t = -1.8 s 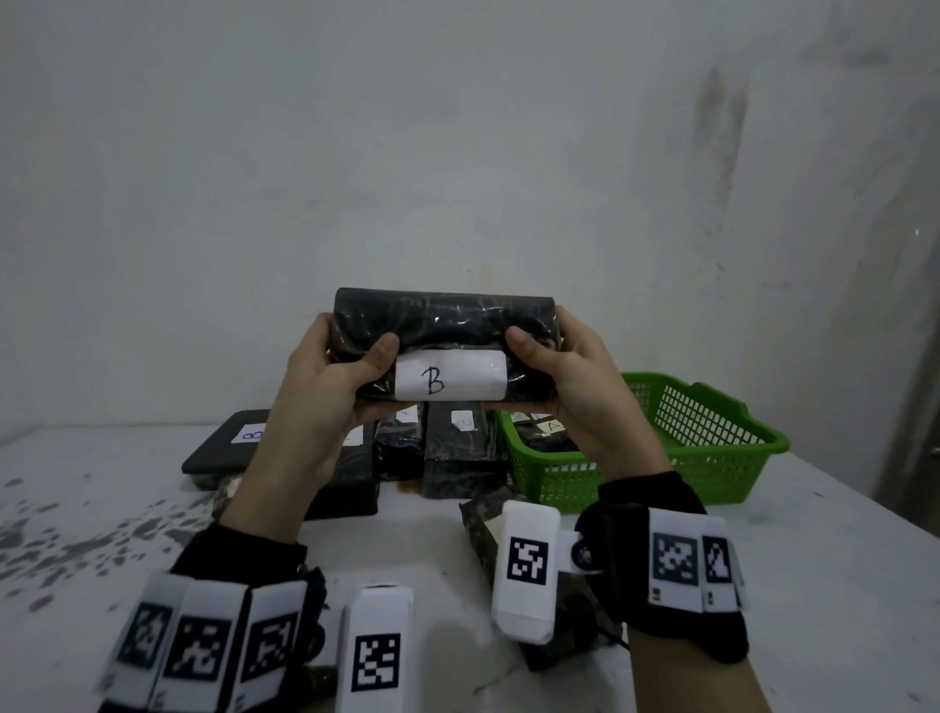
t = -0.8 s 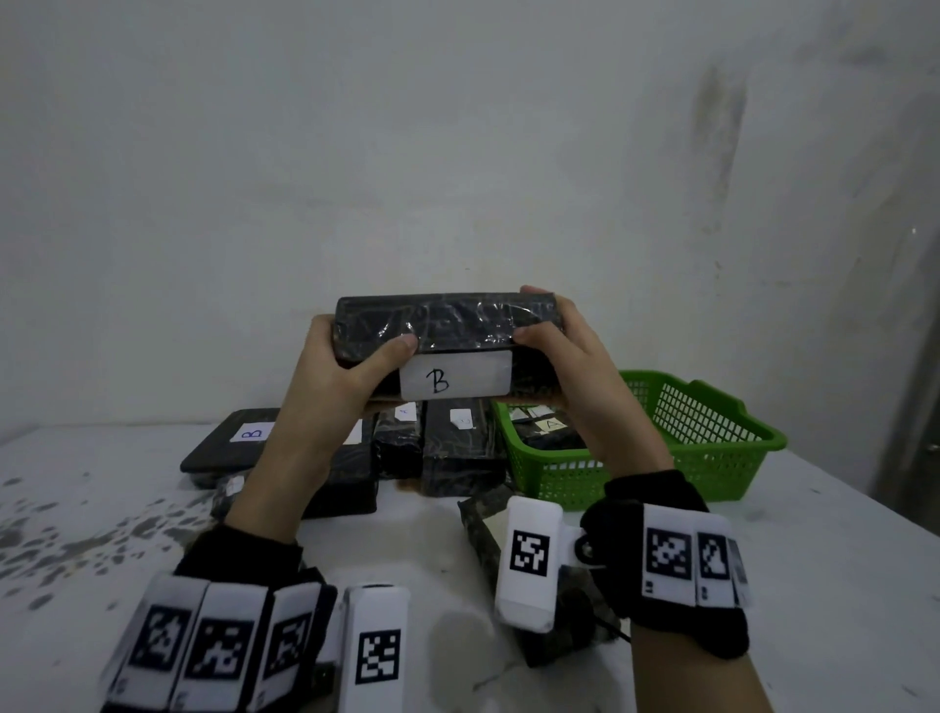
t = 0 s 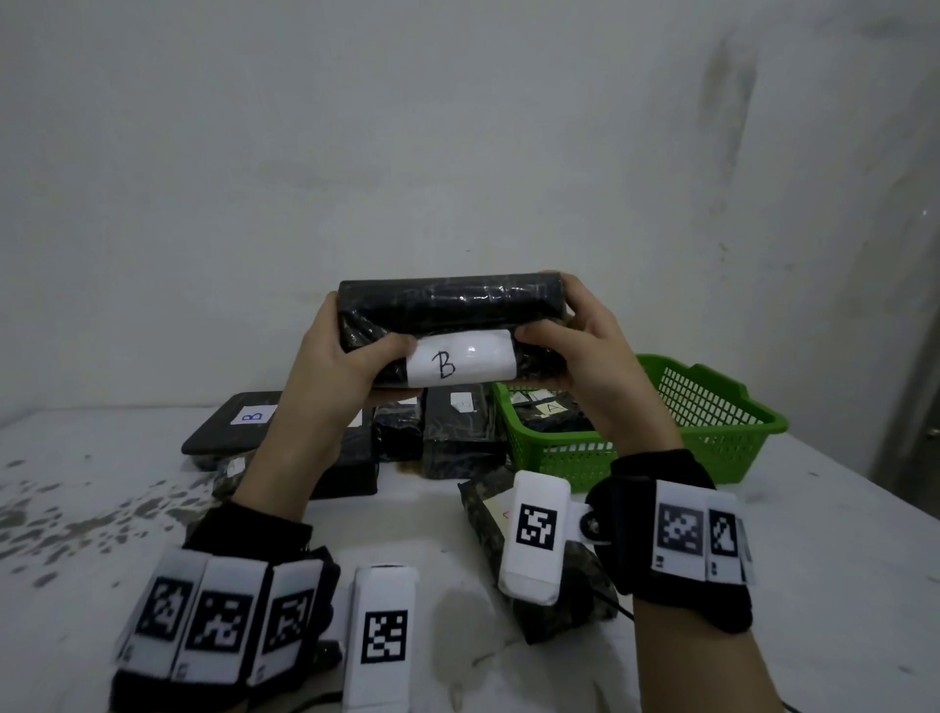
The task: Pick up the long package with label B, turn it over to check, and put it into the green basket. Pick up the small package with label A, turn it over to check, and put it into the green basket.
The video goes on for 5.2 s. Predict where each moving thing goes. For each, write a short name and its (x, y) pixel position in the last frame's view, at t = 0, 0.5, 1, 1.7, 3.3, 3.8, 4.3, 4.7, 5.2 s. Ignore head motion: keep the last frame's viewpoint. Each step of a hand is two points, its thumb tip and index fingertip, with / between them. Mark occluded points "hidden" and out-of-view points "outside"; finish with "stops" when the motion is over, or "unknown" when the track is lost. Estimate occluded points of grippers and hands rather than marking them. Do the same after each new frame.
long black package labeled B: (452, 329) (485, 331) (605, 288) (669, 352) (606, 403) stops
left hand: (410, 331)/(391, 297) (426, 339)/(412, 302) (532, 287)/(536, 307) (582, 310)/(542, 337) (570, 353)/(541, 369) (570, 357)/(540, 375) (558, 348)/(529, 366) (459, 336)/(426, 356) (270, 480)/(253, 441)
right hand: (518, 330)/(512, 288) (539, 338)/(536, 293) (640, 263)/(637, 290) (680, 349)/(690, 347) (630, 410)/(635, 419) (627, 397)/(631, 400) (609, 374)/(611, 371) (489, 345)/(479, 351) (305, 445)/(315, 449)

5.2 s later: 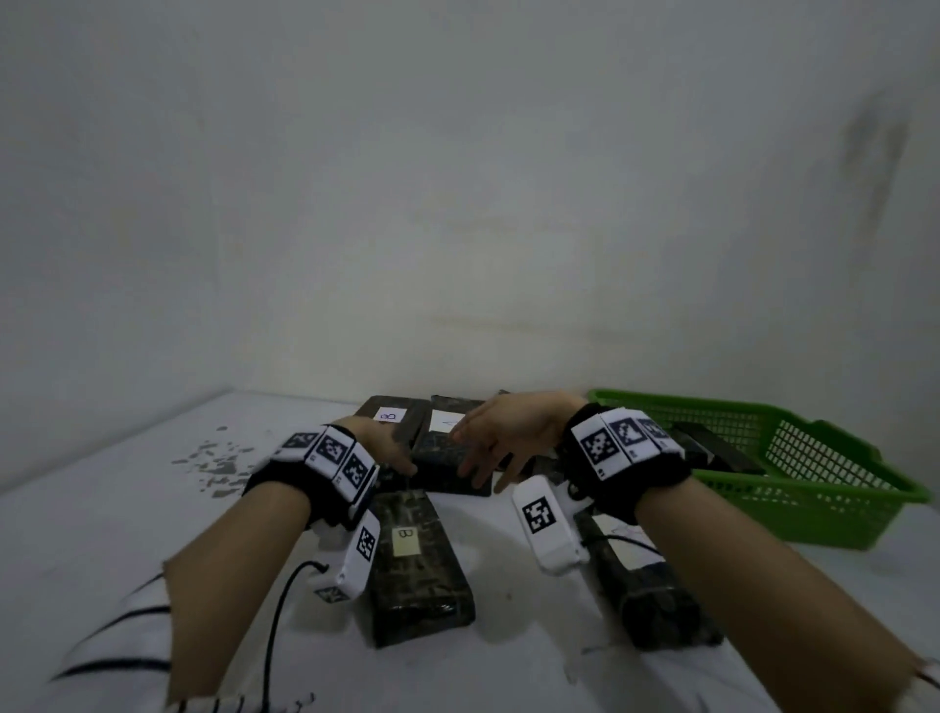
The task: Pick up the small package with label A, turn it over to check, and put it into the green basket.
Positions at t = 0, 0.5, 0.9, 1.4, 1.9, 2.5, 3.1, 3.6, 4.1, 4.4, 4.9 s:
small black package labeled A: hidden hidden (481, 360) (592, 385) (582, 359) (571, 365) (580, 365) (580, 351) (582, 362) (586, 363) (592, 364)
left hand: (416, 468)/(399, 435) (399, 481)/(386, 454) (511, 361)/(459, 347) (587, 371)/(573, 354) (575, 333)/(575, 342) (573, 351)/(579, 343) (570, 351)/(591, 349) (568, 318)/(595, 353) (596, 363)/(594, 345) (596, 353)/(601, 339) (600, 346)/(606, 343)
right hand: (458, 442)/(457, 447) (501, 430)/(495, 436) (524, 363)/(518, 382) (625, 335)/(580, 391) (602, 349)/(579, 344) (582, 357)/(595, 355) (605, 360)/(586, 344) (619, 363)/(597, 330) (598, 384)/(598, 347) (609, 346)/(583, 341) (605, 329)/(592, 344)

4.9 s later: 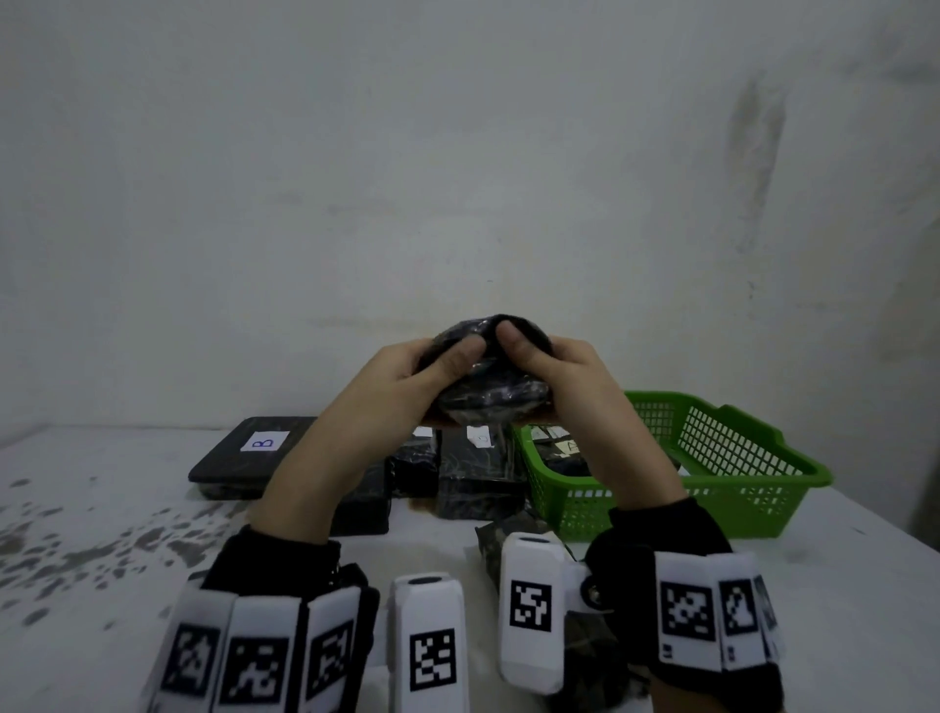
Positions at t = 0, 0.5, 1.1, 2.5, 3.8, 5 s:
small black package labeled A: (486, 369) (478, 341) (494, 349) (474, 354) (489, 361) (480, 361)
left hand: (484, 349)/(497, 344) (489, 331)/(473, 316) (481, 347)/(476, 335) (457, 343)/(465, 349) (497, 351)/(490, 352) (472, 345)/(472, 350)
right hand: (494, 325)/(478, 346) (494, 351)/(484, 315) (503, 359)/(491, 335) (496, 347)/(488, 340) (506, 344)/(498, 361) (501, 355)/(491, 346)

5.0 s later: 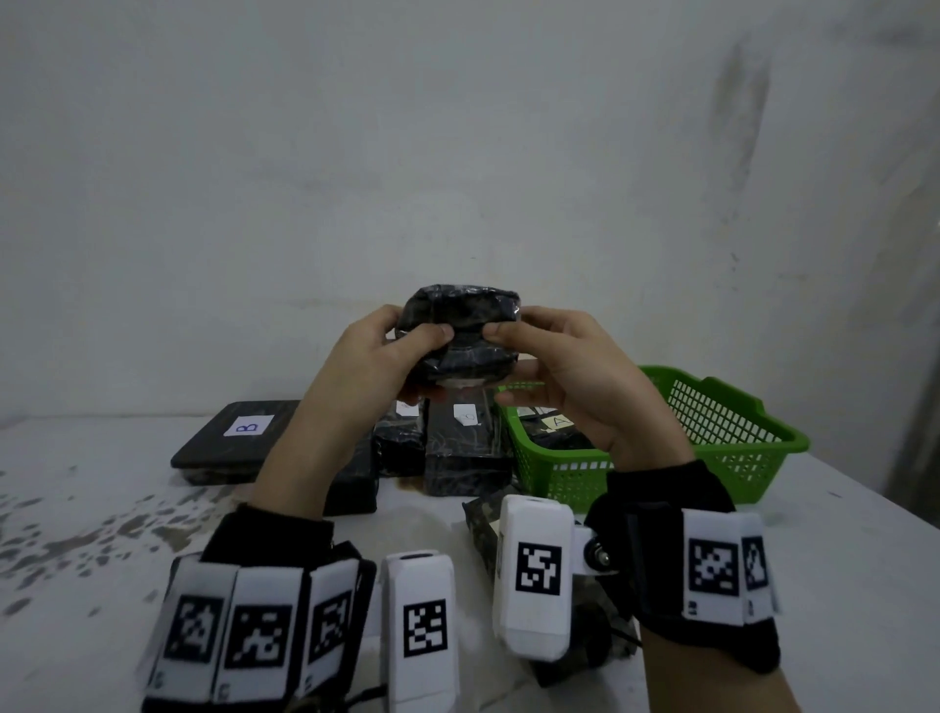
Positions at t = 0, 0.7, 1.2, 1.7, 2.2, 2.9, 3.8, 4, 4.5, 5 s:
small black package labeled A: (460, 335) (478, 329) (484, 329) (470, 326) (475, 340) (502, 323) (468, 345) (466, 321) (472, 324) (464, 336)
left hand: (451, 318)/(452, 324) (479, 325)/(470, 297) (477, 339)/(465, 321) (474, 324)/(448, 332) (452, 327)/(462, 324) (492, 344)/(473, 264) (473, 345)/(450, 279) (468, 350)/(436, 272) (521, 360)/(460, 253) (446, 320)/(445, 307)
right hand: (481, 328)/(471, 320) (491, 330)/(487, 300) (500, 334)/(492, 314) (489, 316)/(483, 307) (495, 334)/(500, 308) (474, 313)/(504, 291) (479, 347)/(468, 303) (469, 333)/(477, 272) (499, 302)/(485, 291) (475, 340)/(488, 313)

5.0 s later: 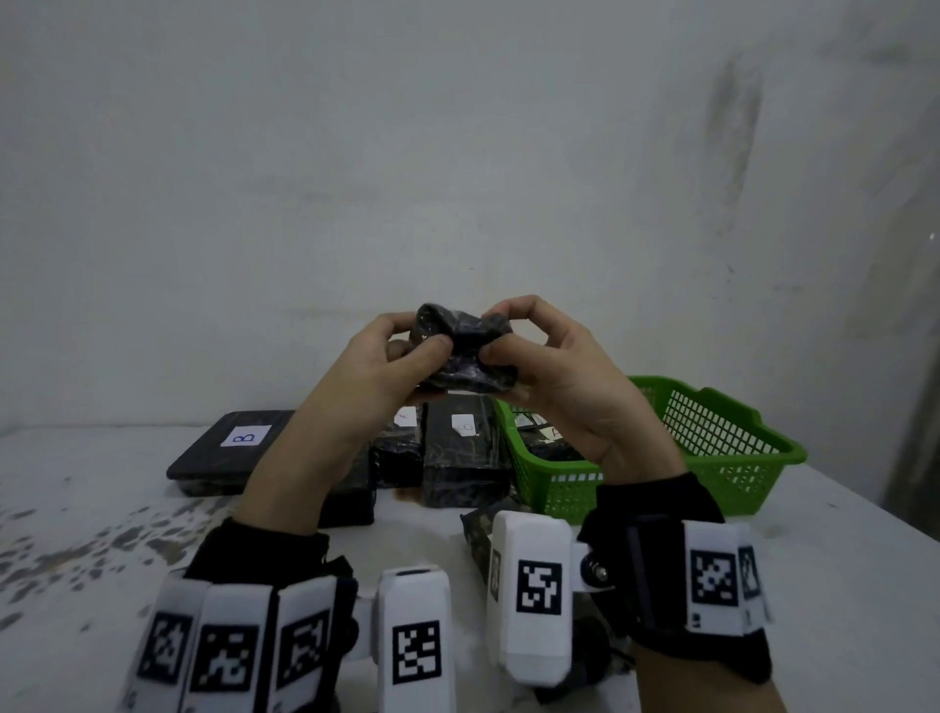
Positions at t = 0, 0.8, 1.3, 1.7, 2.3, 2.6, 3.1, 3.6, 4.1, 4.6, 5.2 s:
small black package labeled A: (463, 348) (461, 336) (458, 365) (456, 325) (488, 353) (473, 352) (471, 365) (473, 356) (480, 370) (472, 373) (456, 359)
left hand: (445, 332)/(444, 319) (476, 351)/(441, 276) (460, 362)/(466, 334) (445, 340)/(439, 313) (471, 344)/(468, 312) (458, 337)/(454, 331) (454, 380)/(453, 309) (461, 379)/(458, 311) (469, 365)/(470, 352) (456, 359)/(457, 328) (447, 374)/(460, 326)
right hand: (473, 353)/(486, 326) (467, 358)/(464, 323) (471, 375)/(461, 338) (471, 326)/(484, 279) (478, 345)/(471, 326) (473, 342)/(470, 326) (484, 351)/(471, 343) (488, 340)/(470, 342) (489, 358)/(486, 340) (488, 360)/(477, 347) (474, 350)/(459, 343)

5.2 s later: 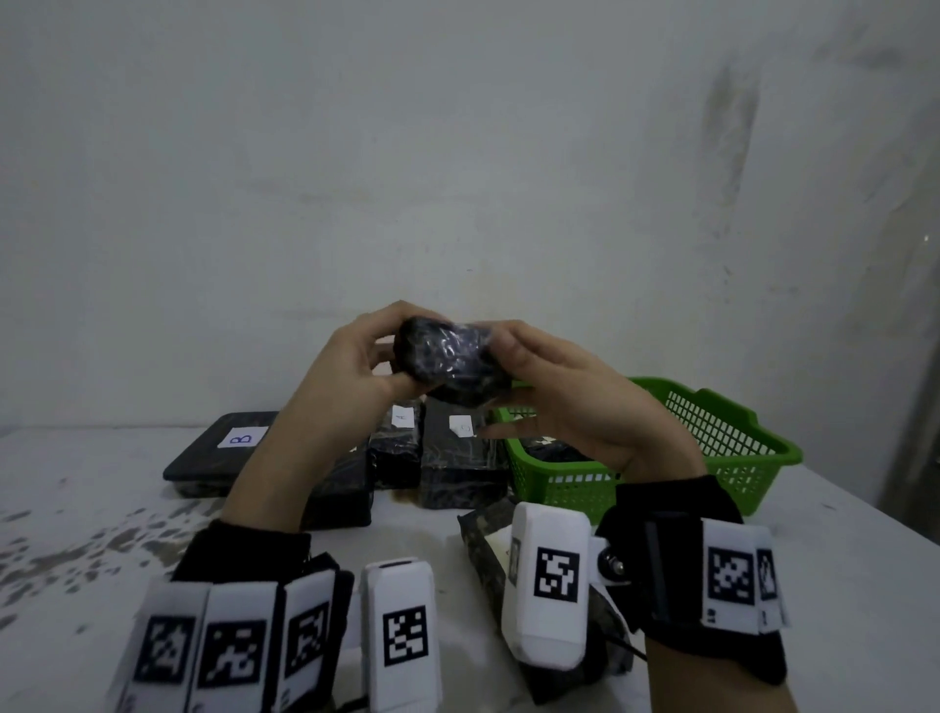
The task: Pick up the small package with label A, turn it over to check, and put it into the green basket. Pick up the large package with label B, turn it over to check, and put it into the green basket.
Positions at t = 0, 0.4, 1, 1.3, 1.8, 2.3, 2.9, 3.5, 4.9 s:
small black package labeled A: (452, 360) (471, 359) (563, 349) (600, 385) (557, 448) (566, 450) hidden hidden hidden
large dark package labeled B: hidden hidden (276, 648) (276, 648) (276, 648) (276, 648) (276, 648) (286, 639) (430, 361)
left hand: (444, 375)/(456, 327) (473, 369)/(446, 299) (554, 384)/(544, 320) (576, 395)/(566, 359) (509, 425)/(537, 430) (492, 430)/(518, 426) (338, 526)/(354, 510) (255, 606)/(258, 539) (378, 363)/(333, 317)
right hand: (471, 352)/(456, 344) (491, 354)/(503, 352) (561, 374)/(563, 333) (582, 391)/(584, 367) (558, 446)/(567, 441) (551, 421)/(555, 431) (460, 514)/(485, 506) (423, 590)/(468, 557) (472, 350)/(493, 324)

